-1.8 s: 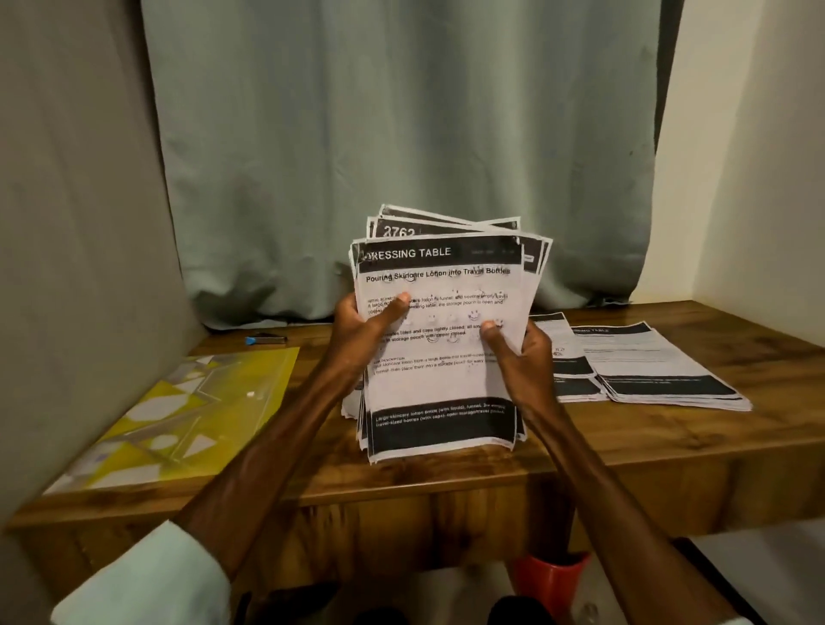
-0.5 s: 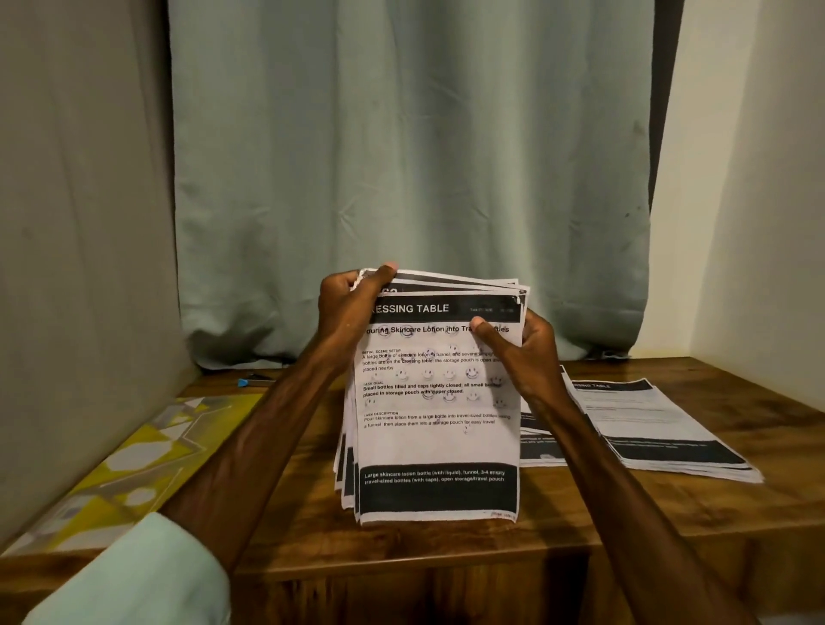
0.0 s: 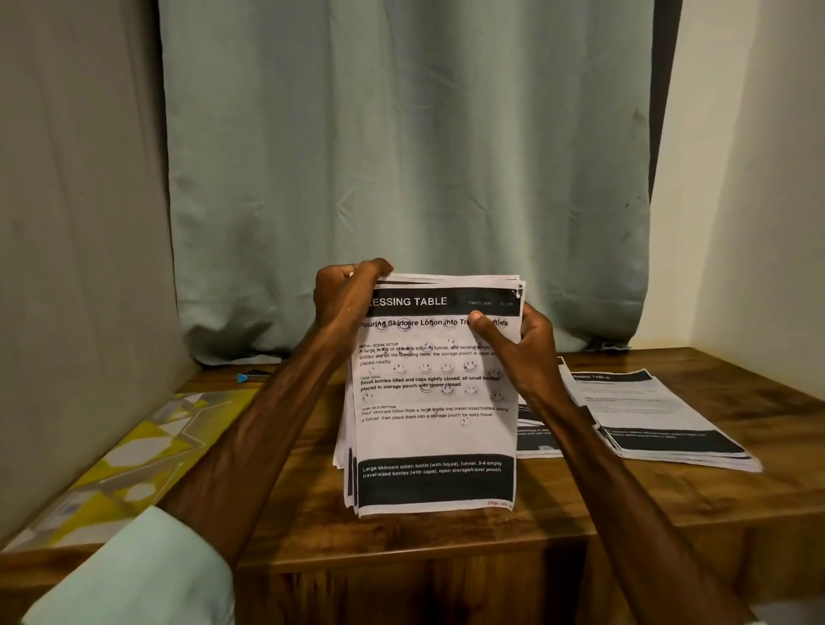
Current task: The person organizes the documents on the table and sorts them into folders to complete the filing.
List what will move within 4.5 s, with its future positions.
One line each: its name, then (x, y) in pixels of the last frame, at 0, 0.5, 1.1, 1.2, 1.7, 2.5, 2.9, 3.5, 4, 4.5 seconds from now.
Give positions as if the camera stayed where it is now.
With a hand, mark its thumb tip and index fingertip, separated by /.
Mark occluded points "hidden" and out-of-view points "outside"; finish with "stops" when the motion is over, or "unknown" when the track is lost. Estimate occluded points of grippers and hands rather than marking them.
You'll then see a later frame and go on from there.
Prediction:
paper stack headed Dressing Table, skincare lotion: (437, 397) (436, 397) (440, 377) (443, 361) (405, 409) (395, 457) (396, 464) (392, 467) stops
left hand: (390, 265)/(386, 284) (372, 263)/(376, 277) (405, 394)/(398, 391) (403, 385)/(398, 381) (357, 435)/(359, 426) (467, 521)/(458, 493) (431, 477)/(436, 474) (428, 505)/(437, 496) (467, 536)/(446, 488) (441, 505)/(435, 505)
right hand: (478, 318)/(485, 306) (473, 355)/(482, 339) (471, 412)/(478, 399) (475, 401)/(481, 388) (454, 447)/(447, 436) (459, 470)/(441, 467) (469, 456)/(451, 475) (464, 498)/(447, 482) (468, 499)/(448, 476) (473, 461)/(451, 477)

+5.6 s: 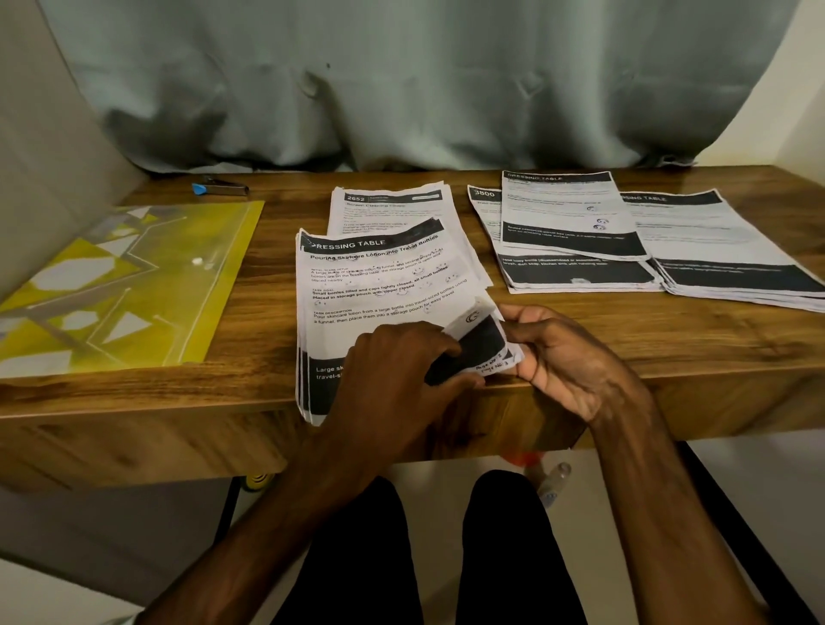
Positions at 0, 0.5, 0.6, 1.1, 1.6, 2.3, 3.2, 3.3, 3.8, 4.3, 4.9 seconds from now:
left hand: (489, 373)/(460, 341) (486, 376)/(459, 344) (485, 375)/(461, 346) (478, 364)/(464, 350) (468, 351)/(451, 321) (440, 355)/(450, 339) (496, 374)/(464, 348) (491, 367)/(463, 348) (439, 322)/(427, 289) (481, 357)/(459, 329) (474, 344)/(460, 331)
right hand: (490, 333)/(461, 313) (496, 330)/(471, 316) (496, 328)/(468, 315) (499, 306)/(470, 316) (496, 313)/(469, 317) (493, 326)/(464, 320) (490, 324)/(463, 316) (492, 324)/(465, 316) (489, 324)/(467, 321) (498, 317)/(468, 317) (493, 333)/(462, 320)

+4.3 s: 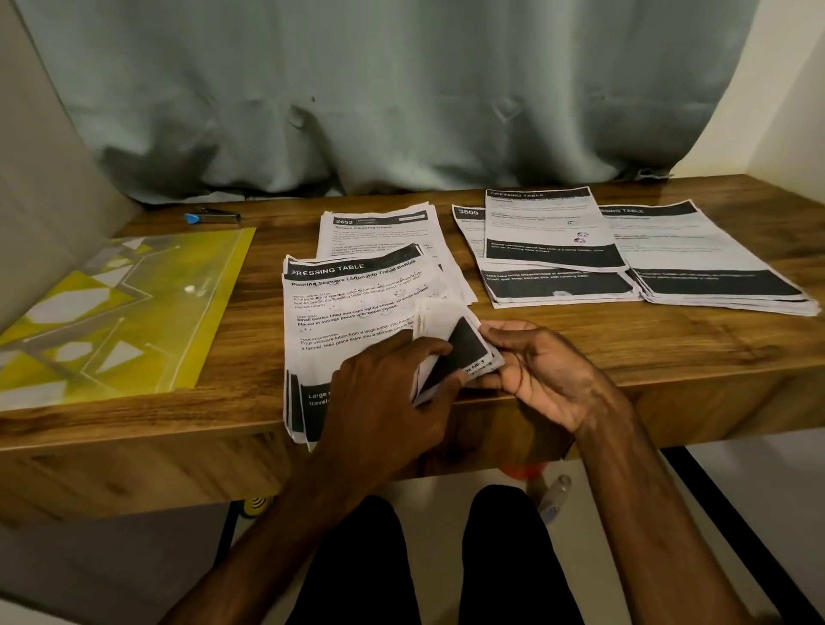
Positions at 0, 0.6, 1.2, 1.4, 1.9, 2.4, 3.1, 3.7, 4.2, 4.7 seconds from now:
left hand: (462, 373)/(442, 346) (455, 361)/(443, 348) (432, 356)/(439, 339) (469, 374)/(444, 340) (411, 346)/(397, 313) (412, 348)/(401, 318) (451, 374)/(441, 365) (452, 366)/(438, 353) (462, 369)/(441, 353) (447, 393)/(443, 380)
right hand: (479, 333)/(450, 334) (474, 349)/(445, 337) (470, 346)/(450, 348) (465, 337)/(446, 347) (478, 304)/(447, 331) (474, 306)/(446, 332) (470, 336)/(449, 346) (457, 335)/(441, 340) (457, 329)/(442, 342) (414, 331)/(421, 313)

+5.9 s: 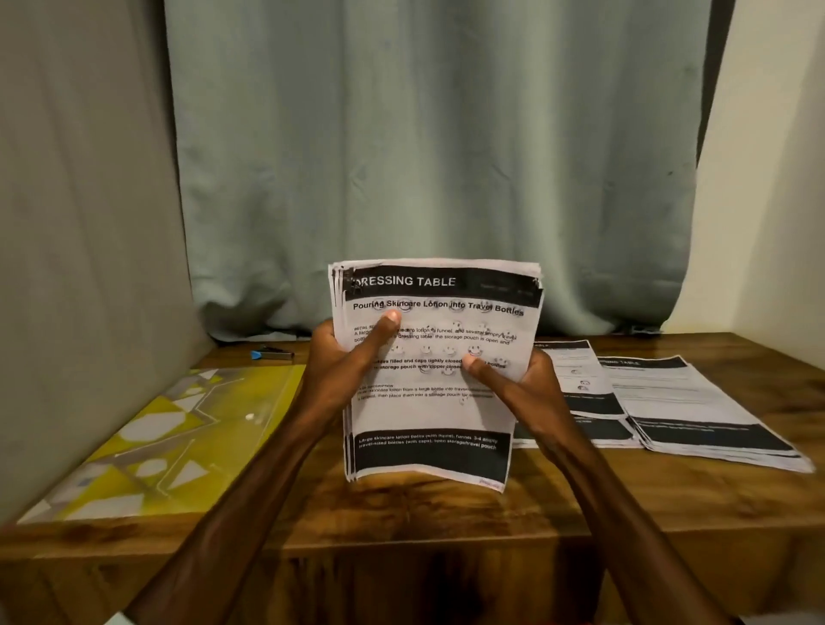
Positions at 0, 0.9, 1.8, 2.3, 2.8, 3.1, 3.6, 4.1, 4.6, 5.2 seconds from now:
paper stack headed Dressing Table, skincare lotion: (432, 376) (440, 377) (442, 371) (303, 397) (274, 425) (270, 428) (276, 424) (288, 422) (287, 421) (312, 422)
paper stack numbered 2652: (409, 388) (409, 388) (409, 388) (409, 388) (409, 388) (409, 388) (409, 388) (409, 388) (405, 393) (432, 346)
left hand: (395, 316)/(382, 311) (394, 283)/(394, 294) (401, 385)/(401, 394) (275, 391)/(257, 377) (246, 416)/(222, 403) (243, 417)/(218, 389) (243, 425)/(228, 404) (246, 427)/(230, 409) (250, 430)/(234, 410) (280, 417)/(280, 403)
right hand: (468, 362)/(479, 348) (474, 330)/(484, 321) (462, 407)/(475, 401) (359, 416)/(364, 418) (327, 444)/(341, 434) (326, 442)/(342, 430) (343, 445)/(355, 436) (435, 415)/(463, 385) (444, 414)/(455, 386) (466, 365)/(477, 351)

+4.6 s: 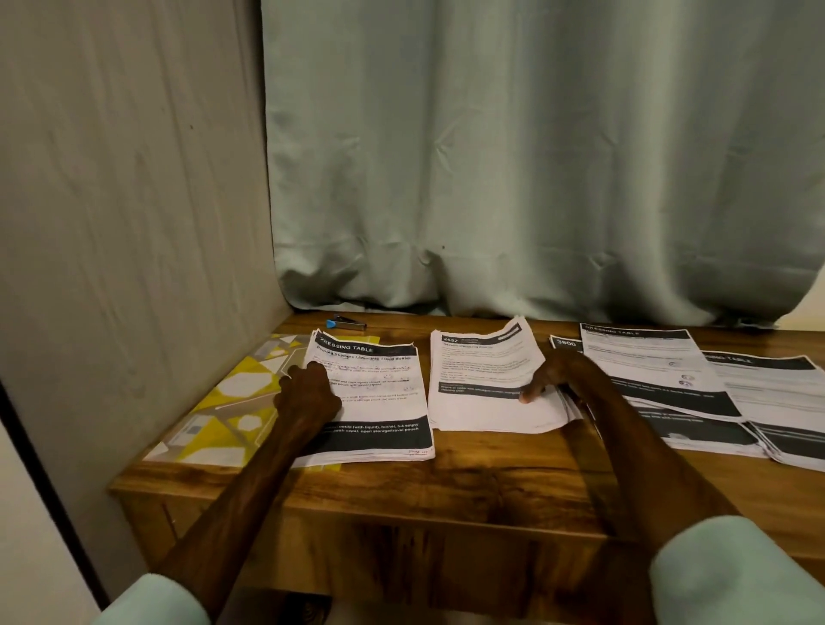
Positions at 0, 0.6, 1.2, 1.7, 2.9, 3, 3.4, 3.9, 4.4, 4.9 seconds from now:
paper stack headed Dressing Table, skincare lotion: (367, 393) (393, 396) (420, 376) (418, 381) (407, 387) stops
paper stack numbered 2652: (496, 376) (524, 328) (550, 367) (544, 382) (498, 417) stops
paper stack numbered 3800: (670, 421) (670, 421) (670, 421) (670, 421) (670, 421) (670, 421) (670, 421) (670, 421) (664, 400) (647, 402)
document headed Dressing Table, cosmetics unboxing: (651, 367) (651, 367) (651, 367) (651, 367) (651, 367) (651, 367) (649, 376) (649, 398) stops
left hand: (332, 398)/(317, 378) (362, 388)/(361, 374) (400, 374)/(385, 360) (396, 379)/(387, 365) (604, 383)/(599, 376) (613, 383)/(604, 374) (594, 395)/(586, 375) (577, 397)/(576, 375) (587, 384)/(576, 381) (590, 396)/(582, 380)
right hand: (532, 401)/(541, 372) (558, 351)/(569, 337) (589, 384)/(595, 377) (578, 408)/(582, 391) (661, 409)/(666, 388) (650, 404)/(663, 389) (659, 403)/(658, 417) (644, 414)/(647, 412) (649, 422)/(645, 403) (649, 421)/(646, 404)

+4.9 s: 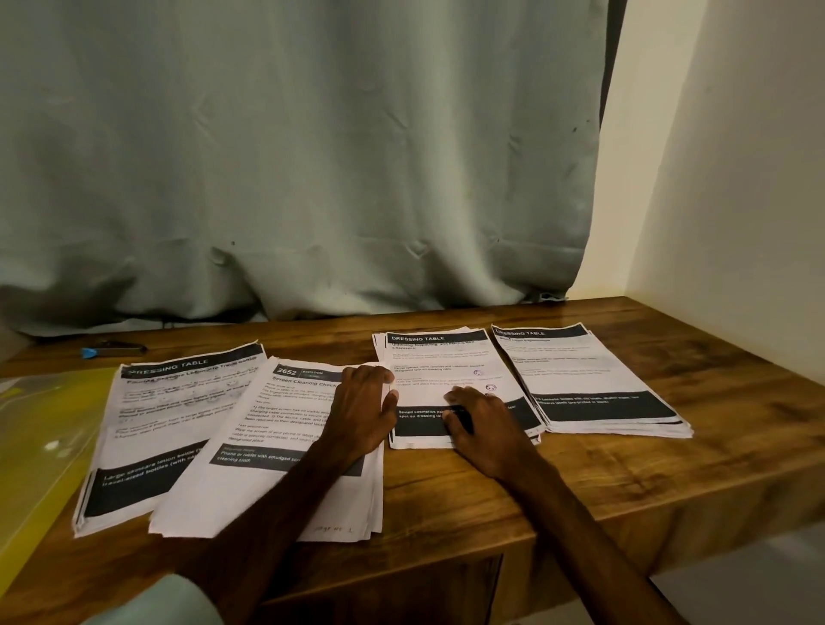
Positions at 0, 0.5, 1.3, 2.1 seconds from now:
paper stack numbered 3800: (452, 389) (452, 389) (450, 388) (472, 354)
document headed Dressing Table, cosmetics unboxing: (456, 383) (455, 383) (457, 380) (487, 336)
left hand: (396, 395)/(390, 379) (400, 397)/(391, 377) (400, 395)/(393, 379) (375, 314)/(398, 323)
right hand: (446, 413)/(447, 394) (464, 385)/(494, 370) (465, 377)/(491, 341) (520, 331)/(524, 313)

